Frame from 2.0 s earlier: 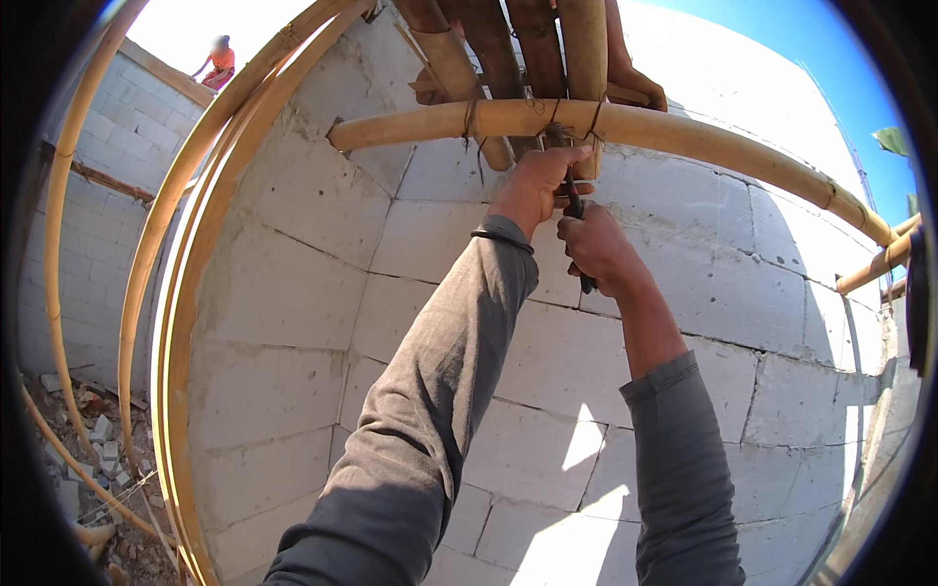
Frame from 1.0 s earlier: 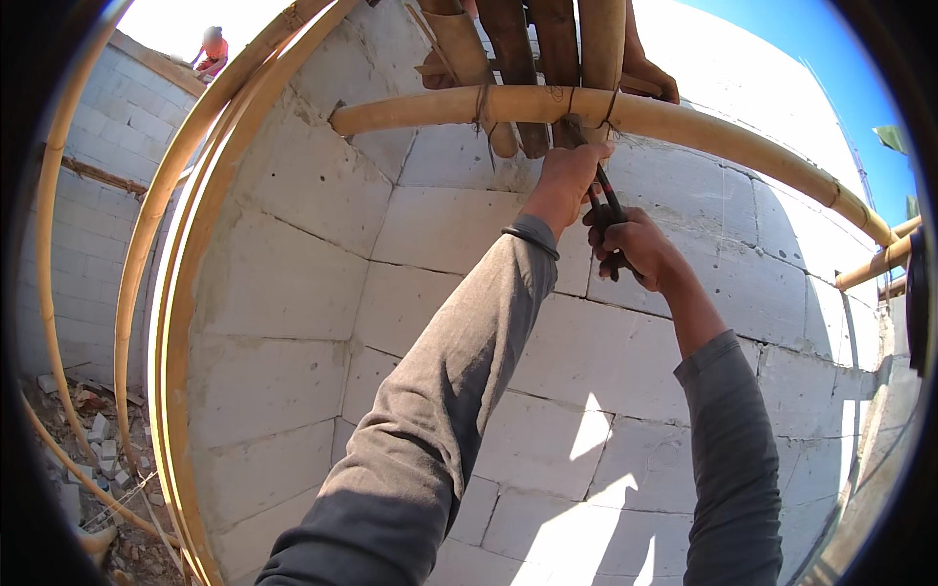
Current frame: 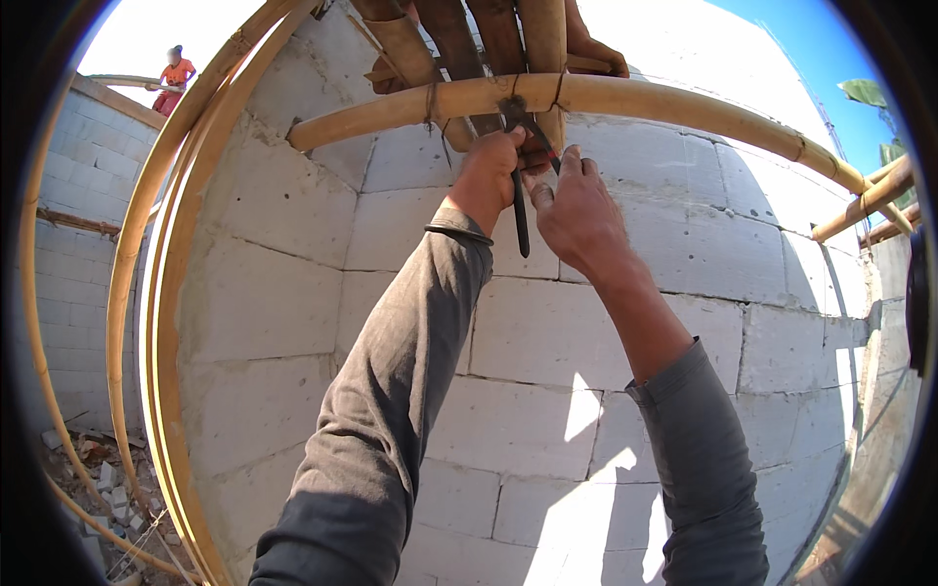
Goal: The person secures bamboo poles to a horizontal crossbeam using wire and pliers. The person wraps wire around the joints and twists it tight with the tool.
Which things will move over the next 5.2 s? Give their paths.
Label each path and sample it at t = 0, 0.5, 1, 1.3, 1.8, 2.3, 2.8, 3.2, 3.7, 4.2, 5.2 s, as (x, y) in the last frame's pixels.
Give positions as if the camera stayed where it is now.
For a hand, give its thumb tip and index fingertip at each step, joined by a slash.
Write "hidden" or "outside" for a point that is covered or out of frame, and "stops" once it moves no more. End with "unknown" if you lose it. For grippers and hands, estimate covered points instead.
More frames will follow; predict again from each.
black steel pincer pliers: (531, 161) (557, 149) (563, 142) (520, 176) (512, 169) (544, 145) (572, 137) (552, 165) (520, 176) (523, 292) (634, 287)
left hand: (515, 125)/(532, 132) (540, 128)/(548, 130) (549, 124)/(552, 125) (531, 133)/(520, 143) (530, 118)/(524, 140) (543, 125)/(546, 140) (553, 119)/(572, 135) (544, 130)/(544, 148) (531, 140)/(508, 153) (502, 106)/(489, 111) (413, 52)/(413, 67)
right hand: (540, 194)/(567, 152) (587, 197)/(593, 154) (605, 186)/(593, 145) (508, 213)/(495, 185) (504, 196)/(515, 179) (558, 201)/(581, 160) (610, 170)/(601, 145) (563, 205)/(558, 179) (520, 210)/(526, 216) (528, 339)/(519, 316) (632, 326)/(614, 307)

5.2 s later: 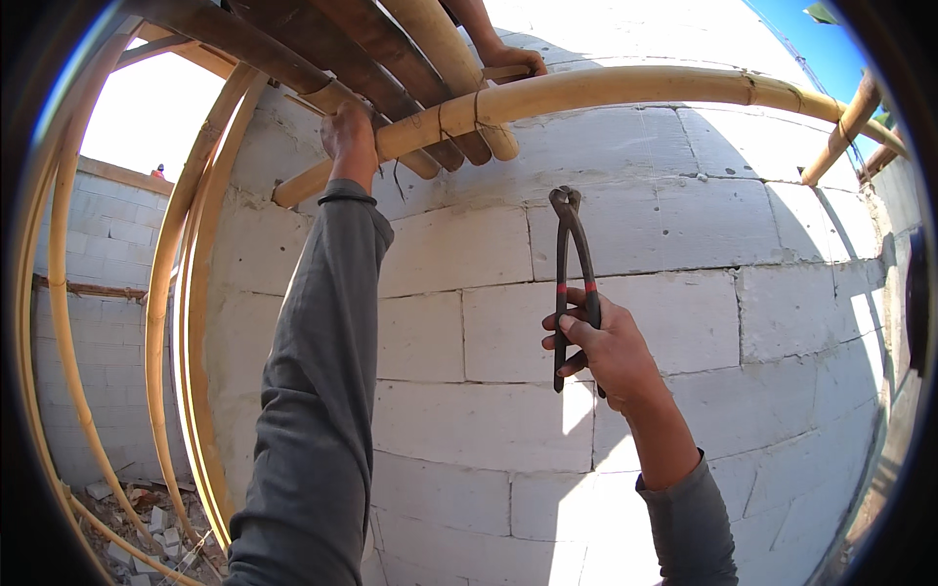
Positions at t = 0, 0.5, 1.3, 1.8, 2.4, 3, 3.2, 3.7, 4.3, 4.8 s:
black steel pincer pliers: (575, 278) (432, 58) (446, 50) (403, 33) (441, 64) (441, 111) (430, 117) (418, 130) (509, 473) hidden
left hand: (353, 108)/(360, 118) (395, 159)/(400, 165) (400, 170)/(400, 175) (405, 168)/(388, 169) (406, 169)/(410, 174) (401, 134)/(409, 137) (405, 129)/(409, 134) (408, 131)/(414, 139) (415, 137)/(406, 133) (373, 144)/(361, 146)
right hand: (572, 317)/(563, 300) (428, 89)/(453, 88) (424, 91)/(440, 84) (389, 76)/(415, 65) (426, 117)/(436, 107) (423, 150)/(427, 142) (420, 154)/(425, 148) (413, 166)/(418, 153) (483, 476)/(480, 468) outside

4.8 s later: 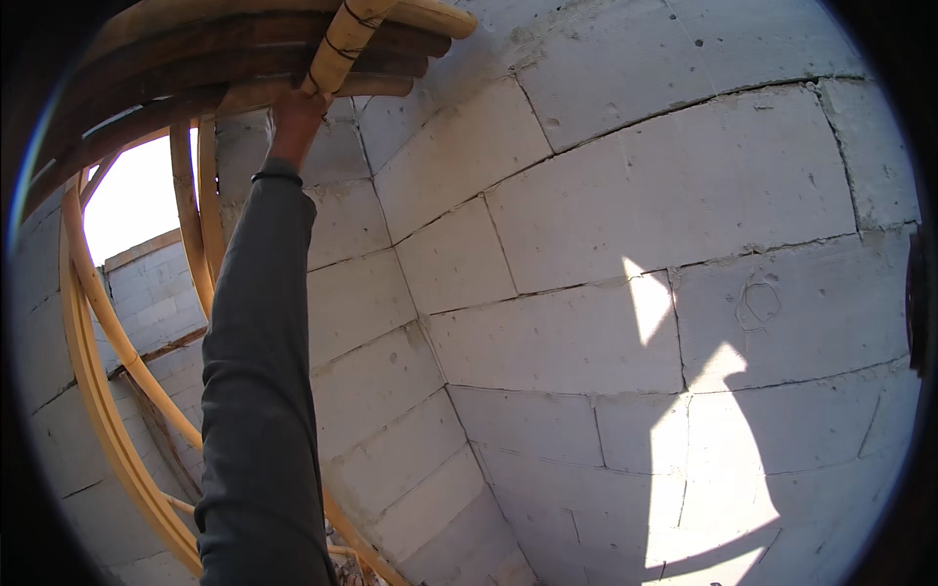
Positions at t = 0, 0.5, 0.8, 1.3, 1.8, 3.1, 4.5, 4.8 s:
black steel pincer pliers: hidden hidden hidden (615, 541) (630, 413) hidden hidden (769, 550)
dark tie wire: hidden (320, 81) (325, 77) (297, 91) (251, 121) stops
left hand: (321, 94)/(314, 101) (314, 95)/(330, 99) (325, 86)/(336, 94) (341, 86)/(334, 85) (270, 228)/(253, 208) outside outside outside
right hand: outside (599, 584)/(601, 578) (605, 584)/(607, 576) (595, 584)/(595, 575) (582, 446)/(582, 416) unknown

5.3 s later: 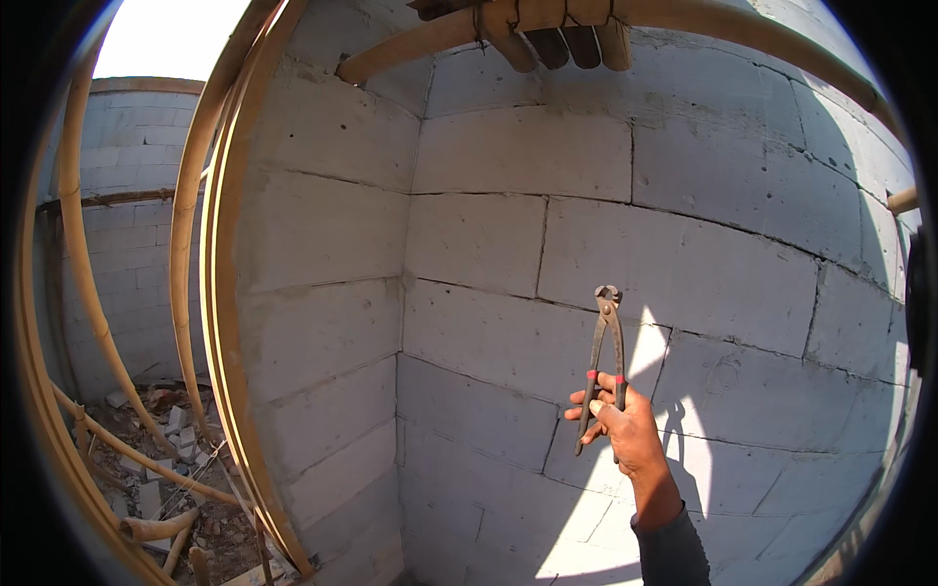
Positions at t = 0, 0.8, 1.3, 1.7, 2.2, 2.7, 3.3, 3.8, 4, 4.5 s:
black steel pincer pliers: (605, 363) (545, 93) (543, 85) (541, 88) (563, 87) (545, 94) (554, 76) (535, 92) (539, 99) (542, 89)
dark tie wire: (517, 15) (484, 8) (454, 1) (456, 9) (492, 9) (503, 4) (500, 6) (506, 13) (488, 21) (481, 20)
left hand: outside outside outside (451, 317)/(455, 302) (573, 41)/(579, 59) (568, 51)/(559, 73) (560, 48)/(563, 60) (567, 40)/(553, 59) (564, 40)/(552, 59) (560, 39)/(555, 58)
right hand: (601, 403)/(593, 379) (541, 127)/(540, 121) (544, 104)/(537, 101) (534, 98)/(529, 108) (556, 106)/(564, 115) (536, 136)/(533, 132) (549, 141)/(589, 103) (533, 121)/(515, 106) (535, 116)/(529, 124) (552, 99)/(537, 109)

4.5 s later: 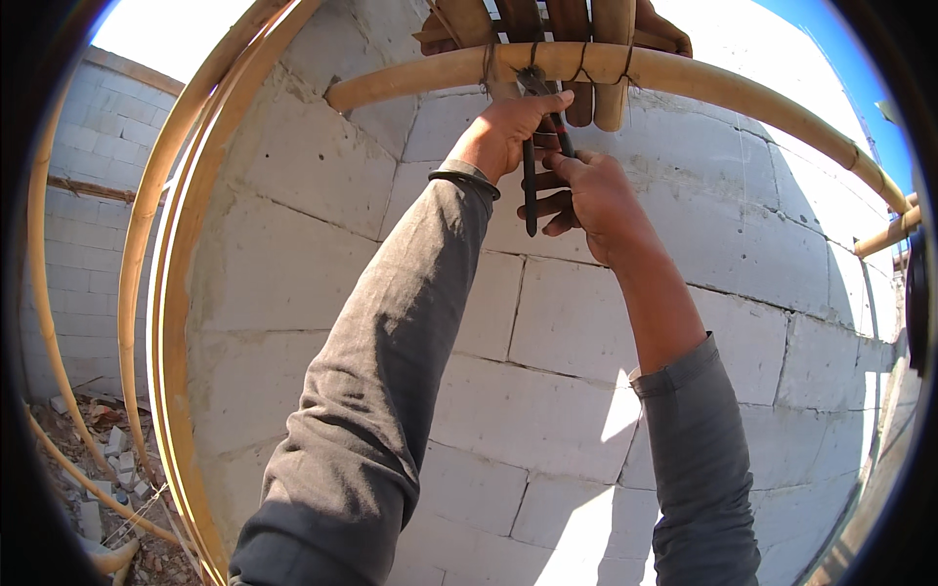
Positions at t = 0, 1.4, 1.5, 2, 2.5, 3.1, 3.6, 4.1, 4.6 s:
black steel pincer pliers: (544, 144) (619, 113) (618, 110) (548, 156) (571, 150) (604, 117) (612, 107) (572, 147) (535, 124)
dark tie wire: (533, 56) (549, 58) (550, 58) (534, 54) (536, 53) (534, 55) (539, 56) (540, 57) (496, 46)
left hand: (567, 94)/(557, 113) (594, 95)/(604, 107) (596, 95)/(603, 106) (562, 99)/(549, 123) (585, 91)/(578, 116) (586, 73)/(590, 88) (601, 77)/(605, 88) (571, 99)/(566, 122) (513, 97)/(524, 107)
right hand: (557, 155)/(537, 165) (656, 147)/(655, 122) (662, 146)/(654, 119) (532, 190)/(526, 180) (568, 164)/(541, 164) (616, 156)/(628, 120) (652, 142)/(642, 115) (571, 186)/(583, 177) (535, 166)/(560, 143)

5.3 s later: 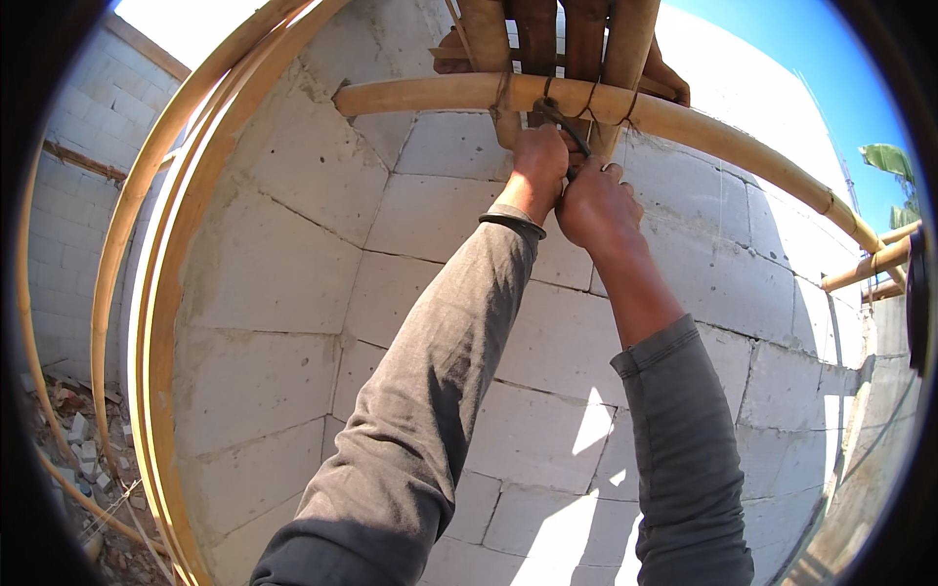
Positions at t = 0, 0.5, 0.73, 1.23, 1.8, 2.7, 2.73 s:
black steel pincer pliers: (576, 151) (589, 158) (587, 157) (555, 179) (566, 178) (592, 175) (592, 176)
left hand: (556, 129)/(572, 133) (568, 135)/(579, 132) (565, 135)/(576, 133) (564, 138)/(553, 155) (573, 143)/(567, 164) (594, 142)/(588, 159) (591, 143)/(583, 160)
right hand: (571, 192)/(605, 161) (614, 199)/(611, 159) (609, 200)/(606, 159) (547, 211)/(540, 188) (553, 196)/(554, 207) (588, 205)/(582, 203) (583, 206)/(575, 204)

